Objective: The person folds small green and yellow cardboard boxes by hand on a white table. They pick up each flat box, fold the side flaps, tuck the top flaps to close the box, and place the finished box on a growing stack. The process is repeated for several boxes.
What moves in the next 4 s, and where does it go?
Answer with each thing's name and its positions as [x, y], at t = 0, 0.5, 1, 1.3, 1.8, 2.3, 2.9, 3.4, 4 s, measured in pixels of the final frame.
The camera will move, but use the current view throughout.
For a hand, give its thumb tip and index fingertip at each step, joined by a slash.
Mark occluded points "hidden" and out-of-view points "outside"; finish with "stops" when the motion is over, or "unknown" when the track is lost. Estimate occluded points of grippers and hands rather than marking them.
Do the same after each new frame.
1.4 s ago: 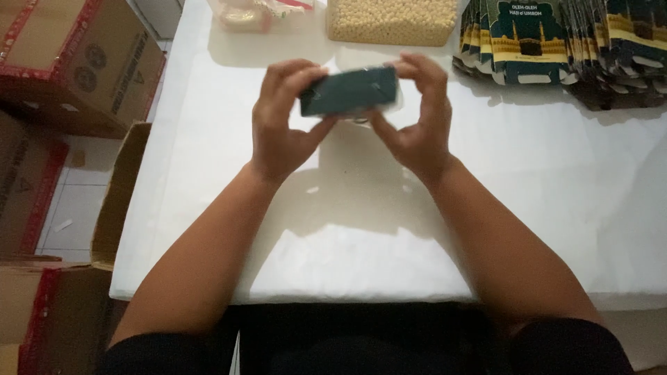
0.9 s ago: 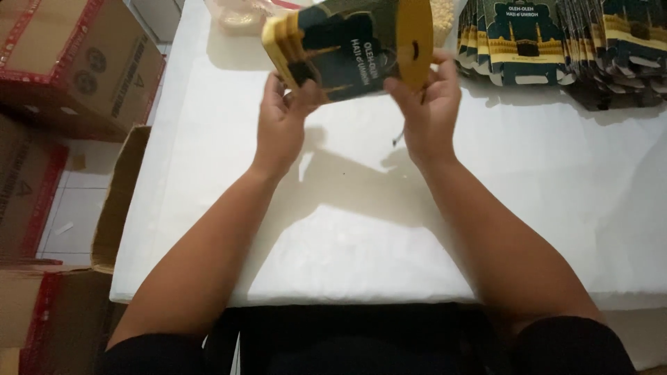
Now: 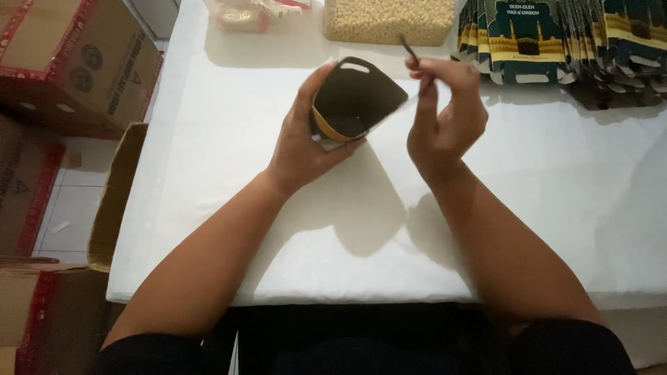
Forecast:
green and yellow cardboard box: [354, 100] [350, 100] [339, 110] [339, 109] [337, 111] [338, 119] [335, 122] [342, 124] [336, 118]
left hand: [362, 135]/[327, 66] [364, 139]/[327, 65] [311, 96]/[320, 79] [308, 96]/[316, 78] [296, 94]/[315, 81] [301, 88]/[319, 79] [325, 108]/[334, 108] [319, 106]/[309, 80] [348, 145]/[292, 66]
right hand: [426, 76]/[417, 70] [397, 115]/[395, 91] [368, 102]/[378, 76] [367, 103]/[377, 77] [367, 108]/[392, 68] [369, 110]/[373, 91] [350, 114]/[344, 89] [384, 99]/[382, 100] [342, 139]/[353, 116]

